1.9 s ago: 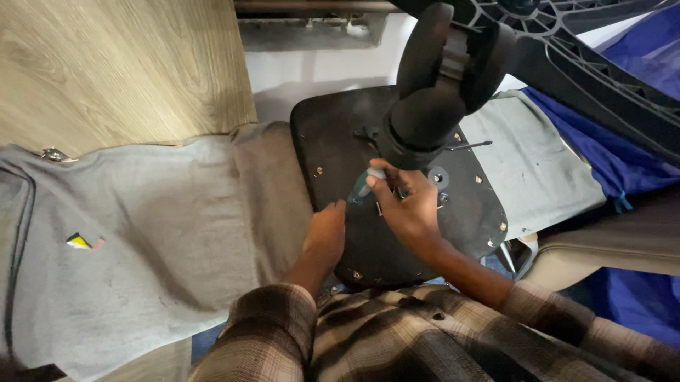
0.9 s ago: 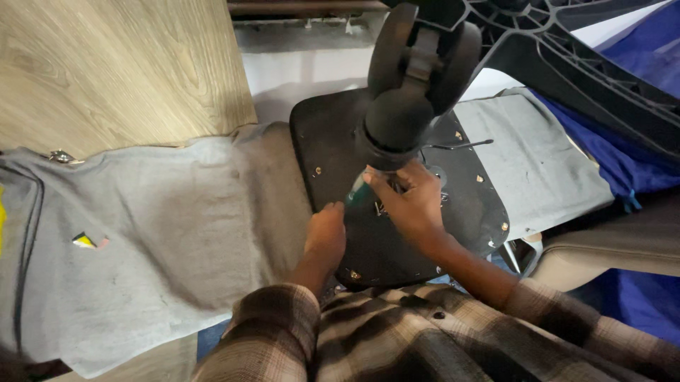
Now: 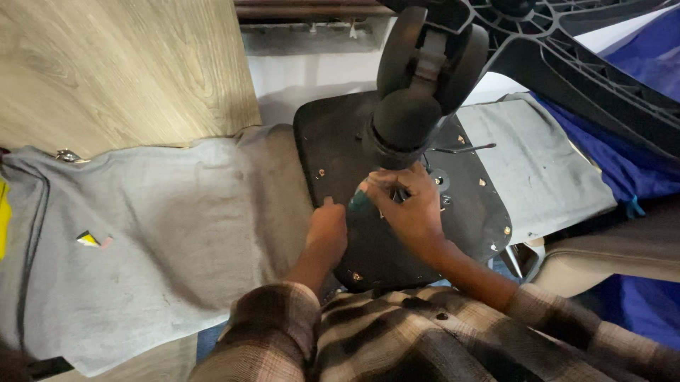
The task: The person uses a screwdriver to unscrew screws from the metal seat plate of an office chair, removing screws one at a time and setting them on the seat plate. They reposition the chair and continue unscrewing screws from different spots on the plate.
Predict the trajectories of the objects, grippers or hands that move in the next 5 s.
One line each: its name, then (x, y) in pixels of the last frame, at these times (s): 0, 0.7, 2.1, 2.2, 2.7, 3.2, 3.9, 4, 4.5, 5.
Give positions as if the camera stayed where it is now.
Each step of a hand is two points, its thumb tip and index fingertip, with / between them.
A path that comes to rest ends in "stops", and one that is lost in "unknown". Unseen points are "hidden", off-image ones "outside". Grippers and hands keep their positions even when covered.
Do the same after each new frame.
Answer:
right hand: (369, 187)/(376, 176) (374, 188)/(379, 178) (369, 181)/(372, 170) (372, 180)/(369, 164) (367, 183)/(367, 168) (367, 186)/(365, 168) (363, 189)/(365, 171) (365, 187)/(368, 172) (366, 189)/(369, 172) (371, 188)/(375, 168)

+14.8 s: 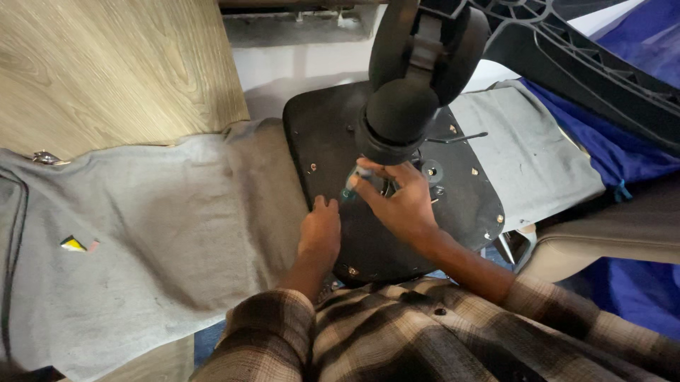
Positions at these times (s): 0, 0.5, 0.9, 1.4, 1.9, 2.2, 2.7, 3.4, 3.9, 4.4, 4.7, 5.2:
teal and grey screwdriver: (355, 181) (355, 183) (356, 186) (392, 180) (428, 188) (425, 187) (426, 189) (434, 189) (441, 184) (392, 204) (365, 218) (353, 225)
small metal screw: hidden hidden hidden hidden hidden hidden hidden (368, 200) (346, 193) stops
left hand: (331, 225)/(328, 211) (330, 224)/(328, 212) (334, 218)/(329, 211) (325, 220)/(328, 209) (330, 231)/(317, 196) (340, 223)/(328, 208) (348, 215)/(331, 207) (355, 187)/(350, 191) (357, 258)/(348, 234) (342, 253)/(339, 236) (344, 249)/(344, 243) (340, 246)/(342, 245)
right hand: (355, 184)/(361, 160) (355, 185)/(365, 167) (365, 182)/(362, 168) (405, 170)/(409, 155) (438, 179)/(445, 163) (434, 184)/(440, 167) (434, 186)/(442, 171) (446, 188)/(455, 175) (448, 178)/(458, 165) (403, 202)/(407, 182) (375, 216)/(377, 196) (358, 223)/(356, 205)

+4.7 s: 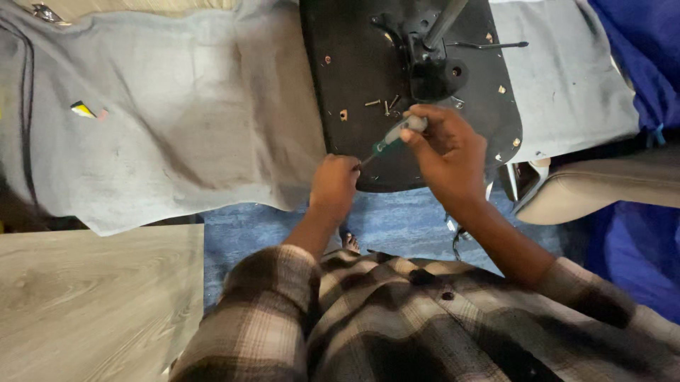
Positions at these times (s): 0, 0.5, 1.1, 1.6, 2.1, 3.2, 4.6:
teal and grey screwdriver: (394, 135) (381, 139) (374, 158) (380, 146) (383, 152) (389, 151) (396, 150)
left hand: (359, 172)/(359, 166) (355, 169)/(357, 168) (356, 169)/(358, 169) (362, 172)/(362, 168) (362, 184)/(365, 178) stops
right hand: (406, 133)/(412, 112) (386, 138)/(388, 117) (380, 164)/(372, 147) (393, 142)/(397, 130) (387, 155)/(389, 139) (391, 155)/(396, 133) (395, 151)/(403, 137)

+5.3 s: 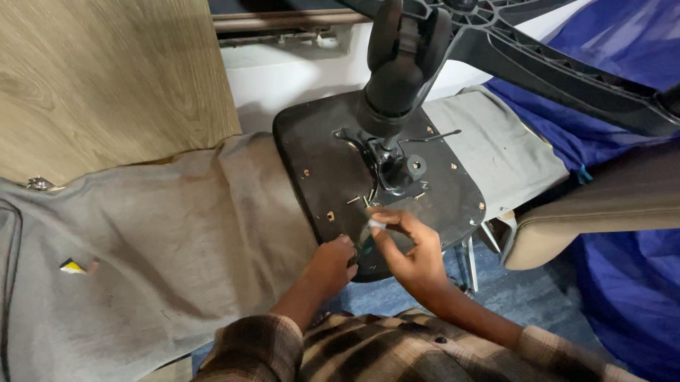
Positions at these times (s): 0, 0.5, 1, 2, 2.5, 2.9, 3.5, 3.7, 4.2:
left hand: (356, 269)/(351, 260) (356, 267)/(352, 264) (356, 268)/(352, 264) (358, 264)/(352, 256) (357, 264)/(352, 256) (358, 260)/(354, 245) (357, 256)/(357, 249) (359, 258)/(357, 243) (363, 261)/(359, 257)

